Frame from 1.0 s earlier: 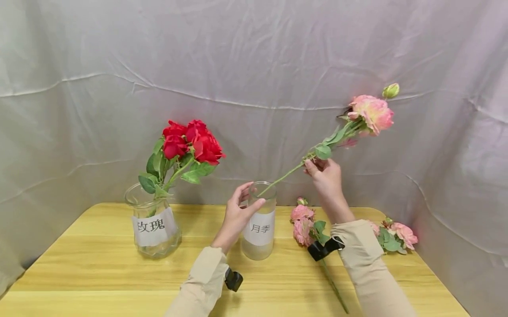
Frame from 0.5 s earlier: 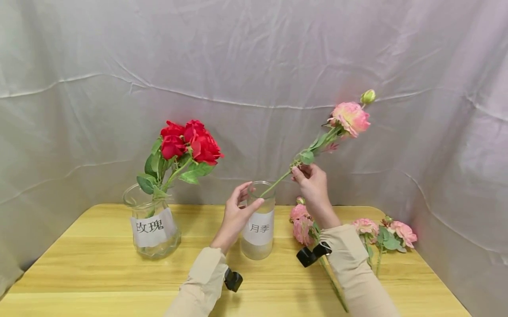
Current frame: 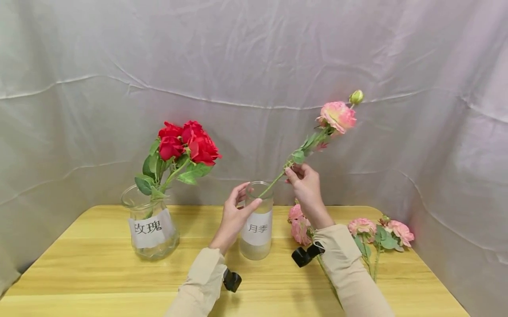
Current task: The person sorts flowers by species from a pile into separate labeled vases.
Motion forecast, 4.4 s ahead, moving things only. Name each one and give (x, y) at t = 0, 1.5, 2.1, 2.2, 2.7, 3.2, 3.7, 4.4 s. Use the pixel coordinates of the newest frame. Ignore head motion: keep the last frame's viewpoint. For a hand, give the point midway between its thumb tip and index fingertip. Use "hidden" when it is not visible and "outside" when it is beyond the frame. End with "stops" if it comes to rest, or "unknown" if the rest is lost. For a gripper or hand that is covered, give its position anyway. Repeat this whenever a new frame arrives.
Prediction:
pink rose stem with bud: (313, 144) (300, 139) stops
left hand: (256, 191) (256, 190) (256, 191) (256, 191) (257, 202) (255, 210) stops
right hand: (288, 168) (278, 176) (279, 181) (280, 182) (292, 190) (308, 201) (322, 201) (344, 209)

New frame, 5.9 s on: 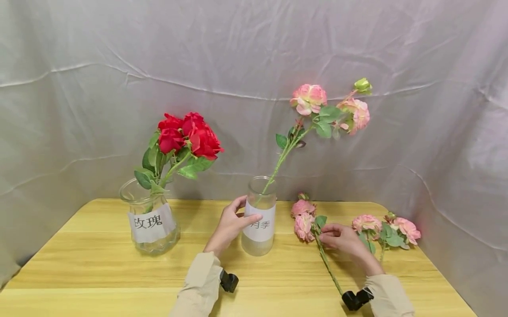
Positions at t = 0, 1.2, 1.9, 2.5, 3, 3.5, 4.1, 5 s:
pink rose stem with bud: (317, 235) (320, 233) (328, 215) (348, 185) (341, 129) (329, 111) (318, 121) (295, 138)
right hand: (322, 235) (323, 242) (323, 225) (337, 200) (326, 149) (318, 128) (306, 137) (283, 153)

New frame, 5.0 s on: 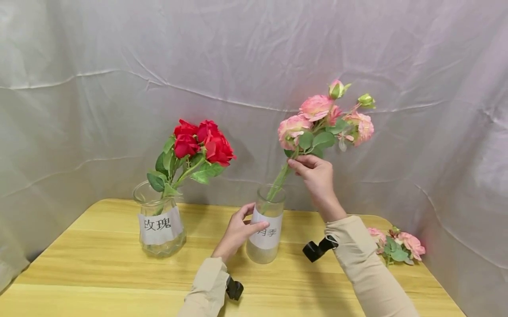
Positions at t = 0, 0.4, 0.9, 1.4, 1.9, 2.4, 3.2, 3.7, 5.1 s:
pink rose stem with bud: (302, 147) (292, 148) (282, 149) (270, 153) (265, 164) (264, 181) stops
left hand: (264, 213) (264, 213) (264, 213) (264, 212) (265, 212) (265, 213) (266, 214) (266, 218) (263, 232)
right hand: (291, 161) (285, 162) (278, 162) (270, 165) (272, 174) (286, 187) (335, 217) (369, 232) (395, 257)

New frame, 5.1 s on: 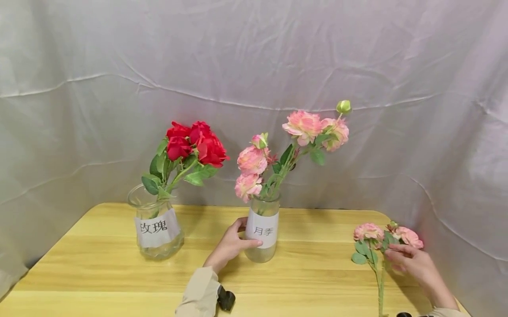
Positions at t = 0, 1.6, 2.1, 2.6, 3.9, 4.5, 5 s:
pink rose stem with bud: (381, 255) (376, 254) hidden hidden (373, 181) (356, 155) (332, 152)
right hand: (387, 250) (376, 275) unknown

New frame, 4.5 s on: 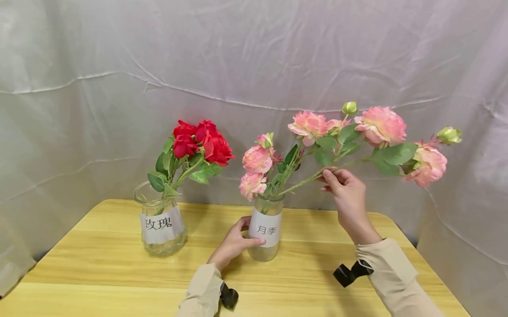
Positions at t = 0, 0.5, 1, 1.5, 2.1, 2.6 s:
pink rose stem with bud: (362, 156) (339, 153) (324, 155) (316, 162) (311, 169) (298, 169)
right hand: (324, 172) (307, 171) (297, 177) (289, 186) (285, 193) (279, 193)

